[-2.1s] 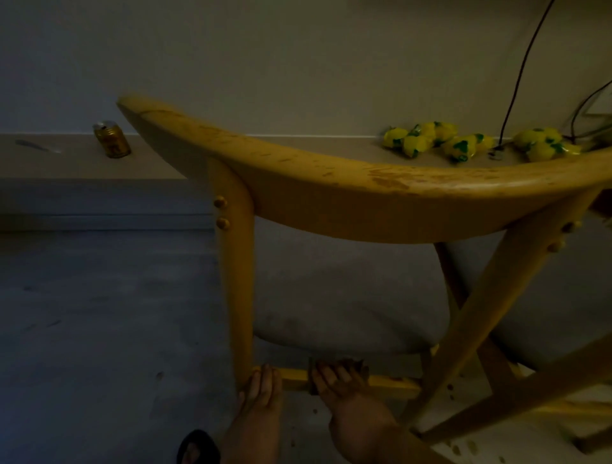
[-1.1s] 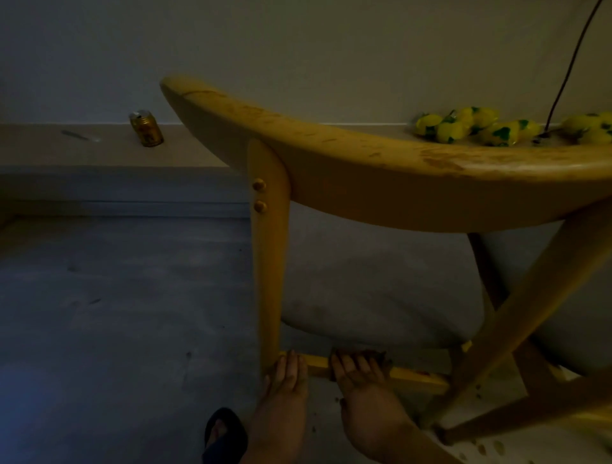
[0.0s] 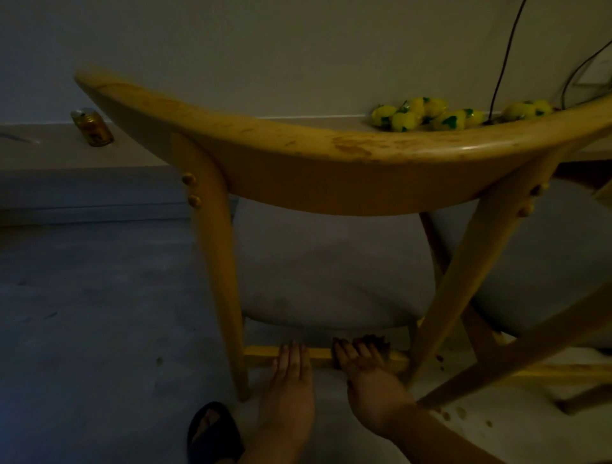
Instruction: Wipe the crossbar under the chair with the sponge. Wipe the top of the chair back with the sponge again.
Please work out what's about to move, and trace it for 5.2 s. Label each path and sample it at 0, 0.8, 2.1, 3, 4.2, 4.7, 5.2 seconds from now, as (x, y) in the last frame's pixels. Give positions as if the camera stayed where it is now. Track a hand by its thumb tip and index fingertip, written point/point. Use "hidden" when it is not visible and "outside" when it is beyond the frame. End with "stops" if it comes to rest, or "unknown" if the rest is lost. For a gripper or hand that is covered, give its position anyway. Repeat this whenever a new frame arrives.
ragged olive-green sponge cloth: (362, 348) (369, 349) (385, 349) (348, 350) hidden hidden hidden
left hand: (293, 397)/(292, 387) (299, 376)/(300, 338) (301, 378)/(300, 336) (298, 384)/(304, 341) unknown
right hand: (353, 382)/(336, 341) (354, 382)/(345, 340) (381, 379)/(368, 335) (363, 399)/(343, 364) unknown

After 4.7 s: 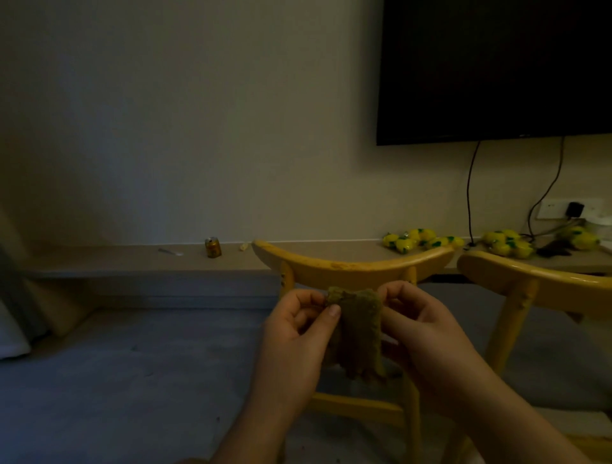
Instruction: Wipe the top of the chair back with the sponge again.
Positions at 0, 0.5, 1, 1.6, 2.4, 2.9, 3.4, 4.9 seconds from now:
ragged olive-green sponge cloth: (357, 331) (368, 346) (356, 326) (358, 306) (354, 310) (379, 311) (423, 256) hidden
left hand: (334, 305)/(336, 301) (346, 316)/(355, 308) (319, 303)/(321, 293) (326, 285)/(326, 274) (315, 274)/(316, 257) (320, 259)/(376, 285) (401, 238)/(406, 224) (355, 262)/(347, 253)
right hand: (365, 309)/(370, 304) (379, 321)/(363, 291) (386, 308)/(386, 312) (388, 286)/(378, 281) (383, 284)/(380, 283) (387, 274)/(370, 271) (432, 234)/(430, 230) (381, 258)/(398, 263)

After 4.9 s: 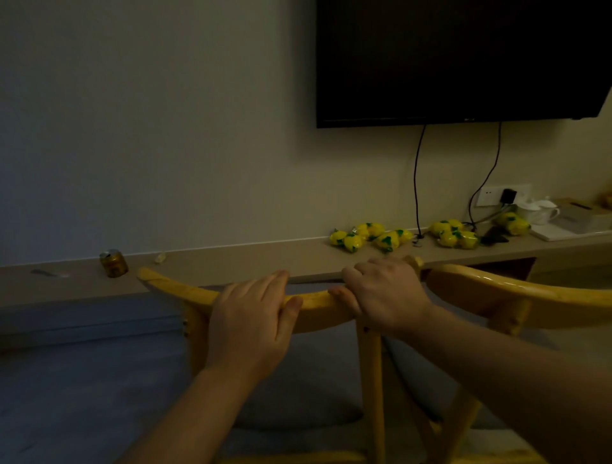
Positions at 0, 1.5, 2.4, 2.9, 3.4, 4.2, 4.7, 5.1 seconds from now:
ragged olive-green sponge cloth: hidden (362, 313) (324, 320) (313, 319) (307, 318) (326, 310) (300, 317) (271, 321)
left hand: (293, 296)/(281, 279) (288, 288)/(283, 290) (287, 288)/(280, 297) (285, 289)/(280, 298) (291, 302)/(283, 278) (255, 325)/(225, 277) (254, 329)/(225, 281) (257, 325)/(227, 283)
right hand: (330, 286)/(353, 287) (347, 271)/(369, 279) (315, 283)/(335, 291) (313, 279)/(327, 292) (309, 279)/(322, 293) (311, 306)/(339, 294) (286, 337)/(307, 287) (263, 335)/(276, 287)

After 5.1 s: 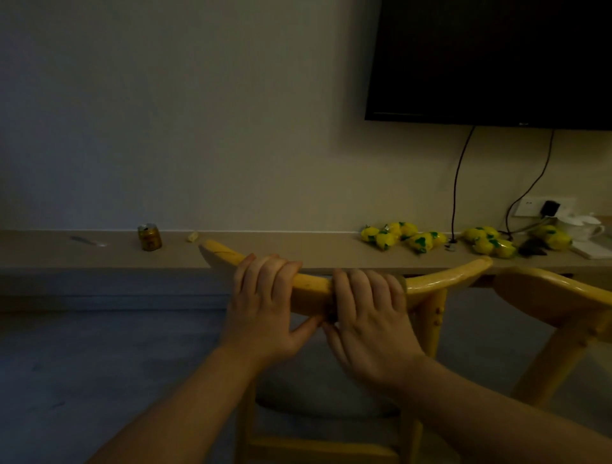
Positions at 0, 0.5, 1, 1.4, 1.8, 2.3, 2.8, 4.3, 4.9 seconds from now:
ragged olive-green sponge cloth: (337, 304) (333, 301) (334, 306) (376, 306) (319, 302) (334, 304) (312, 300) hidden (305, 305)
left hand: (321, 307)/(291, 263) (305, 317)/(293, 263) (299, 319)/(291, 263) (295, 319)/(291, 264) (294, 320)/(291, 266) (243, 305)/(235, 232) (243, 297)/(231, 241) stops
right hand: (327, 317)/(343, 271) (342, 309)/(343, 270) (346, 305)/(348, 269) (388, 306)/(384, 268) (327, 302)/(329, 268) (345, 302)/(350, 261) (321, 300)/(321, 263) (271, 284)/(275, 256) (313, 300)/(323, 264)

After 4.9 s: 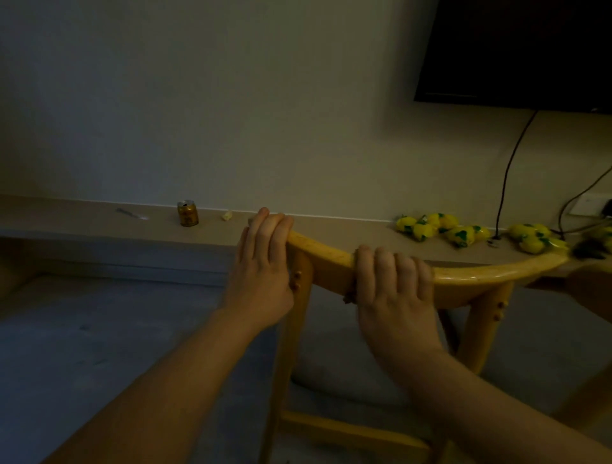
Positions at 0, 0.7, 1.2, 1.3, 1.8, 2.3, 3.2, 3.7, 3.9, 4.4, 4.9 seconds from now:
ragged olive-green sponge cloth: (353, 287) (456, 298) (324, 278) (318, 278) (362, 279) (322, 249) (295, 233) (313, 249) (293, 237) (288, 239) (320, 257)
left hand: (293, 272)/(282, 217) (293, 268)/(282, 216) (292, 270)/(280, 217) (293, 272)/(281, 217) (294, 273)/(286, 212) (384, 292)/(365, 248) (360, 273)/(341, 247) (343, 271)/(325, 247) (321, 249)/(298, 237) (325, 253)/(296, 239) (354, 293)/(332, 241)
right hand: (364, 283)/(377, 246) (466, 294)/(472, 252) (336, 274)/(345, 243) (333, 271)/(339, 239) (414, 297)/(422, 241) (439, 297)/(443, 260) (432, 299)/(447, 262) (434, 298)/(445, 262) (435, 297)/(446, 261) (433, 300)/(449, 261) (431, 299)/(451, 259)

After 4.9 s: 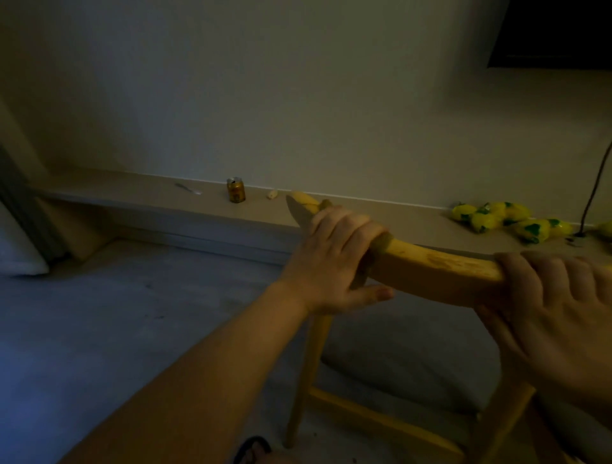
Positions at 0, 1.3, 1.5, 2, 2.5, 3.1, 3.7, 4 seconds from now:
ragged olive-green sponge cloth: (358, 239) (372, 242) (414, 249) (425, 255) (448, 258) (343, 215) (360, 233) (431, 251)
left hand: (392, 281)/(373, 223) (450, 279)/(391, 240) (486, 314)/(439, 249) (505, 309)/(448, 256) (521, 301)/(458, 257) (377, 224)/(344, 226) (401, 259)/(371, 234) (508, 290)/(444, 258)
right hand: (484, 298)/(516, 255) (480, 301)/(519, 259) (489, 317)/(519, 259) (488, 316)/(515, 265) (486, 318)/(503, 265) (491, 332)/(501, 268) (492, 333)/(499, 266) (498, 330)/(508, 270)

